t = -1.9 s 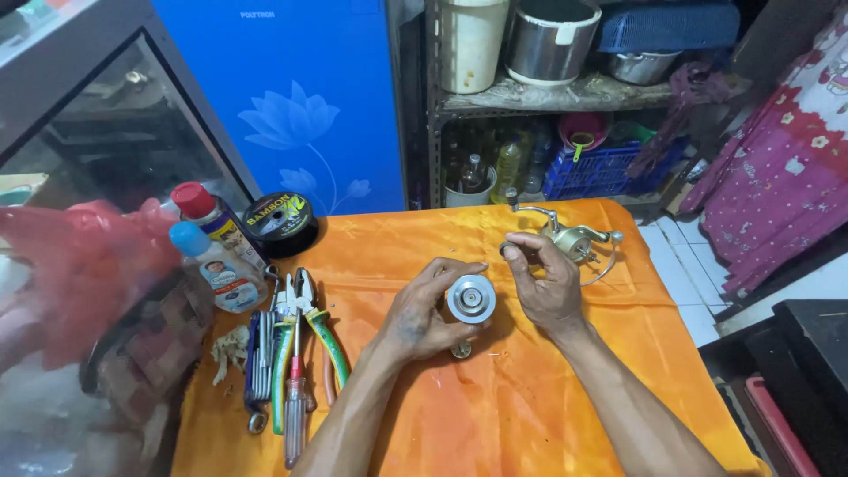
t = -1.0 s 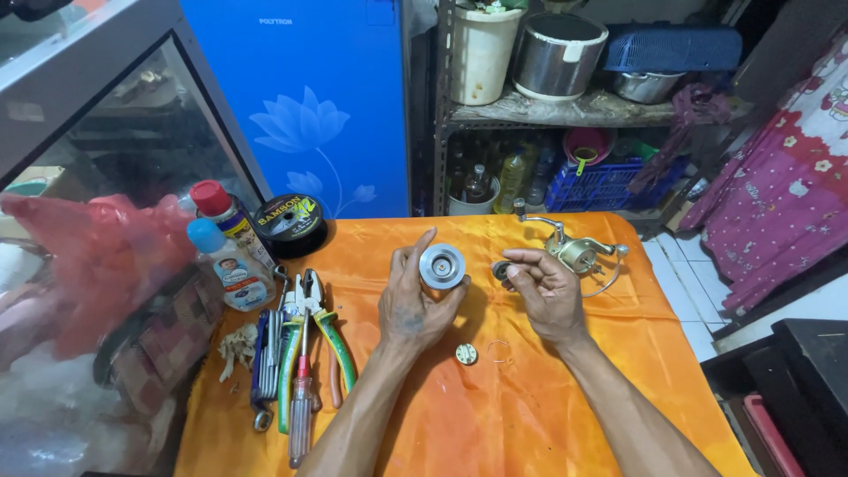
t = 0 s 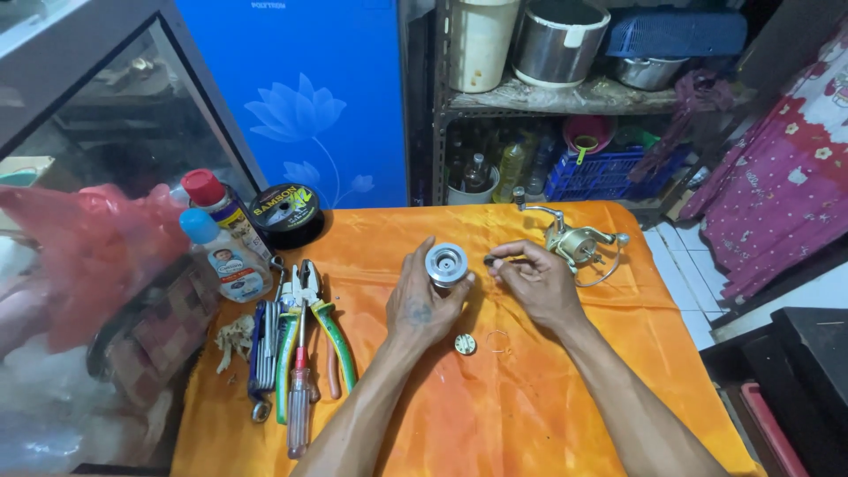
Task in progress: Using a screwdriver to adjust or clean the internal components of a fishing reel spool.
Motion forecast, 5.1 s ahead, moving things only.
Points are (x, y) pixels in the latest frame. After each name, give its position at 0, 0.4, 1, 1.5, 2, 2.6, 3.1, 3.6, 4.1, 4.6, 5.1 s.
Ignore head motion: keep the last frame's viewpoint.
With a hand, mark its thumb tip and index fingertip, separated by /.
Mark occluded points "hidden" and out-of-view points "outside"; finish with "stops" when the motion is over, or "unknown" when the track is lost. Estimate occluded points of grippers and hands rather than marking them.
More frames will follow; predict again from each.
silver fishing reel spool: (447, 265) (464, 285) (445, 291) (452, 292) stops
dark round drag washer stack: (492, 261) (491, 258) (503, 247) (504, 260) (499, 264) (484, 272) (484, 281) (483, 291) (482, 301) stops
small whitish scrap of cloth: hidden hidden hidden hidden hidden (429, 276) (432, 278) (432, 285) (432, 294) (432, 303) (431, 302)
left hand: (475, 283)/(433, 238) (486, 311)/(464, 269) (491, 309)/(452, 246) (484, 316)/(458, 260) (477, 299)/(458, 247) (407, 270)/(420, 223) (414, 268)/(421, 226) (428, 267)/(435, 239) (429, 284)/(452, 267) (453, 311)/(463, 283) (480, 335)/(481, 288)
right hand: (497, 264)/(492, 249) (492, 263)/(496, 249) (501, 259)/(519, 231) (499, 274)/(549, 227) (495, 280)/(538, 233) (486, 284)/(519, 238) (483, 275)/(477, 259) (493, 286)/(481, 273) (473, 326)/(471, 330) (477, 328)/(477, 330) (483, 325)/(486, 321)

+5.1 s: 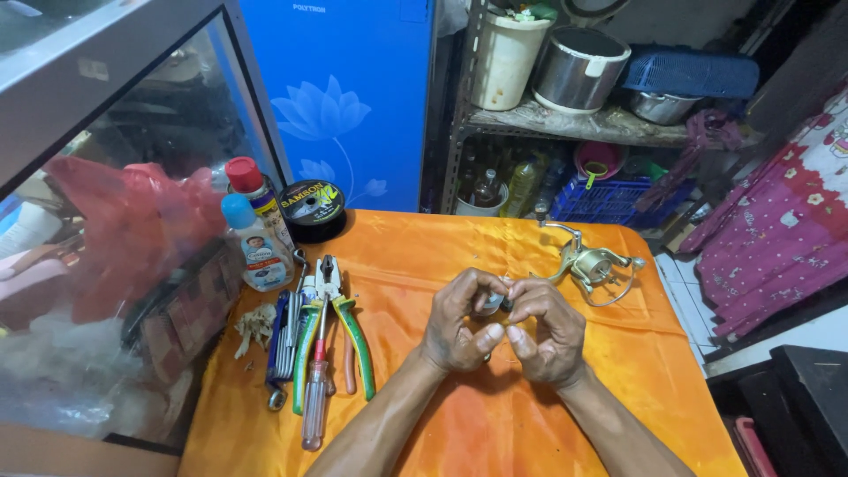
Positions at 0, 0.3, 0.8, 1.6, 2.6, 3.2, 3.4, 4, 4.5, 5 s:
dark round drag washer stack: (506, 305) (506, 305) (506, 305) (506, 305) (506, 305) (506, 305) (506, 305) (514, 300) (521, 284) (493, 259)
left hand: (508, 334)/(507, 291) (489, 321)/(494, 291) (479, 281)/(477, 266) (506, 287)/(510, 275) (498, 267)/(517, 265) (493, 266)/(515, 263) (478, 257)/(500, 249) (456, 259)/(448, 245) (466, 277)/(473, 270) (487, 261)/(491, 253)
right hand: (510, 326)/(510, 322) (492, 347)/(497, 340) (496, 355)/(496, 350) (539, 324)/(530, 320) (505, 281)/(544, 234) (497, 282)/(571, 226) (510, 273)/(573, 220) (510, 311)/(503, 298) (518, 297)/(511, 276) (500, 281)/(507, 245)

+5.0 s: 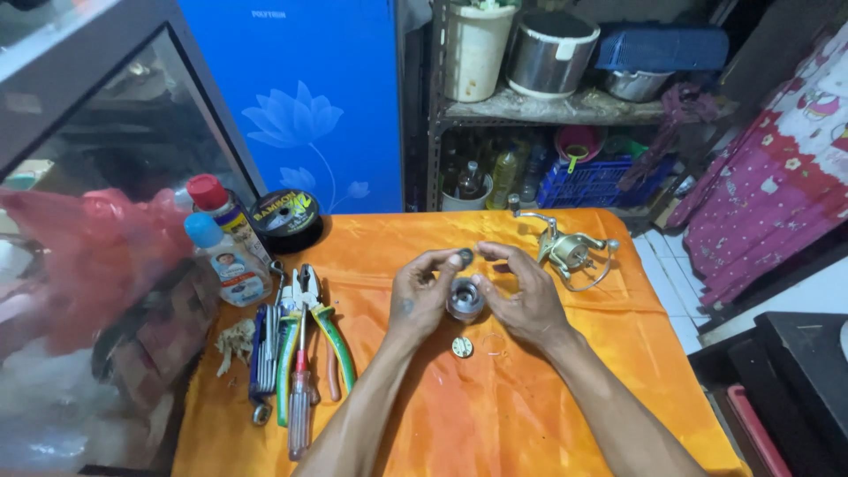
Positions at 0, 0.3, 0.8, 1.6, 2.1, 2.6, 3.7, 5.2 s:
dark round drag washer stack: (464, 257) (426, 246) (419, 247) (439, 249) (464, 260) stops
left hand: (462, 258)/(465, 250) (418, 250)/(422, 253) (414, 252)/(422, 253) (430, 256)/(434, 258) (454, 262)/(454, 266) (456, 266)/(459, 263) (455, 264)/(477, 257) (461, 263)/(459, 246)
right hand: (475, 277)/(479, 241) (466, 260)/(465, 230) (454, 244)/(444, 251) (478, 259)/(465, 242) (467, 273)/(467, 250) (466, 277)/(473, 264) (470, 274)/(479, 252) (476, 272)/(479, 248)

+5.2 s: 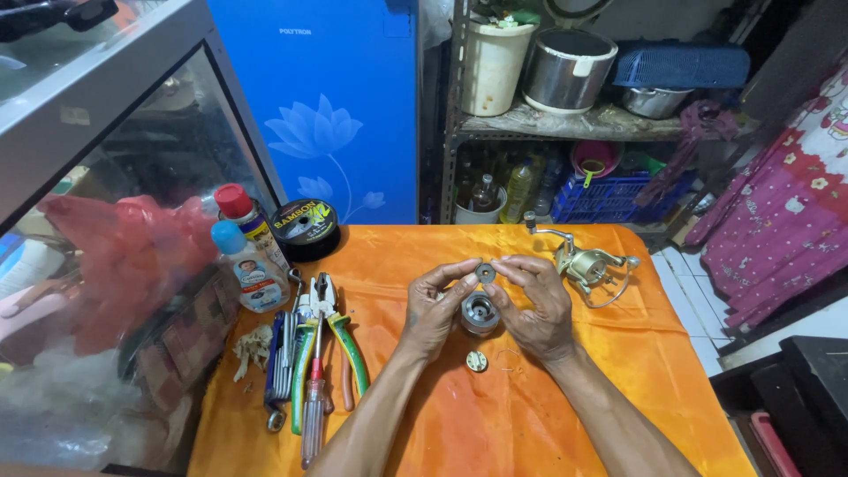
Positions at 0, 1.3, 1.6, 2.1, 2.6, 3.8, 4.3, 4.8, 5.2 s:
left hand: (475, 275)/(473, 258) (475, 287)/(478, 281) (468, 282)/(475, 280) (486, 281)/(486, 261) (476, 279)/(481, 255) (485, 288)/(493, 269) (484, 286)/(495, 269) stops
right hand: (490, 284)/(494, 261) (487, 293)/(485, 289) (489, 292)/(487, 286) (497, 277)/(495, 268) (488, 285)/(494, 264) (490, 291)/(502, 288) (491, 292)/(507, 294) (481, 291)/(497, 277) (482, 291)/(494, 277)

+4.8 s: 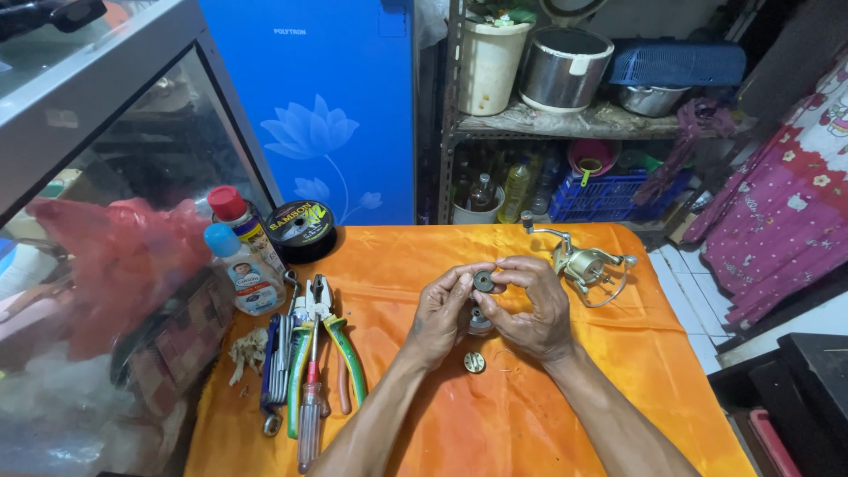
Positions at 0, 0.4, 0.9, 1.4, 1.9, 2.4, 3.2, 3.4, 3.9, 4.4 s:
dark round drag washer stack: (484, 281) (483, 281) (474, 288) (479, 284) (483, 279) (483, 279) (459, 264) (462, 266) (495, 268) (497, 260)
left hand: (468, 274)/(490, 264) (479, 282)/(490, 262) (476, 295)/(488, 275) (483, 285)/(494, 265) (471, 280)/(484, 257) (473, 279)/(483, 255) (455, 263)/(460, 257) (459, 263)/(461, 261) (490, 298)/(471, 272) (503, 331)/(475, 305)
right hand: (478, 292)/(493, 278) (479, 292)/(491, 277) (474, 296)/(489, 266) (481, 294)/(496, 263) (480, 290)/(486, 277) (482, 293)/(480, 287) (500, 276)/(502, 270) (483, 285)/(492, 265) (493, 279)/(490, 252) (492, 269)/(490, 245)

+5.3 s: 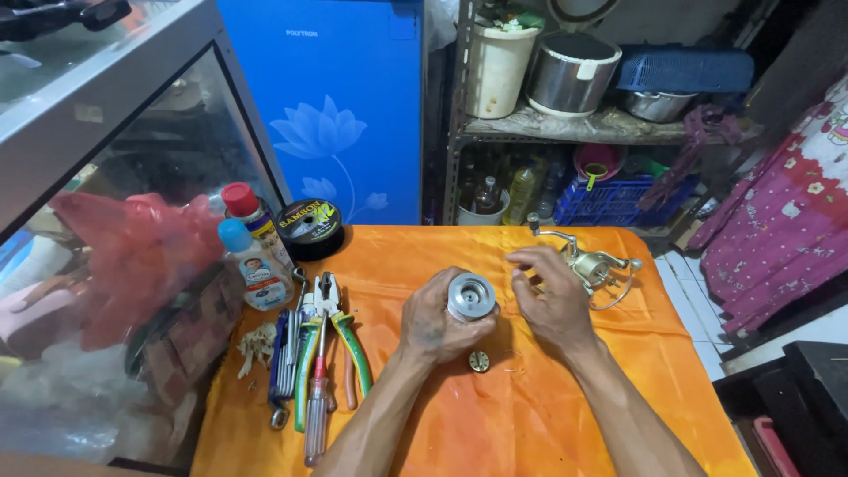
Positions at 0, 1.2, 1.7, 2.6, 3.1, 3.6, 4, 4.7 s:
silver fishing reel spool: (470, 295) (456, 287) (428, 274) (478, 328) (474, 312) (466, 293) (478, 298) (474, 295)
small whitish scrap of cloth: hidden hidden hidden hidden (513, 265) (484, 297) (491, 292) (492, 276)
left hand: (498, 316)/(475, 288) (479, 297)/(461, 271) (466, 275)/(452, 268) (526, 339)/(497, 295) (509, 318)/(481, 279) (466, 289)/(469, 265) (468, 300)/(474, 282) (492, 321)/(465, 284)
right hand: (520, 270)/(507, 258) (477, 307)/(471, 274) (516, 272)/(496, 257) (515, 341)/(500, 279) (514, 270)/(527, 257) (478, 300)/(483, 286) (482, 305)/(484, 276) (497, 278)/(494, 266)

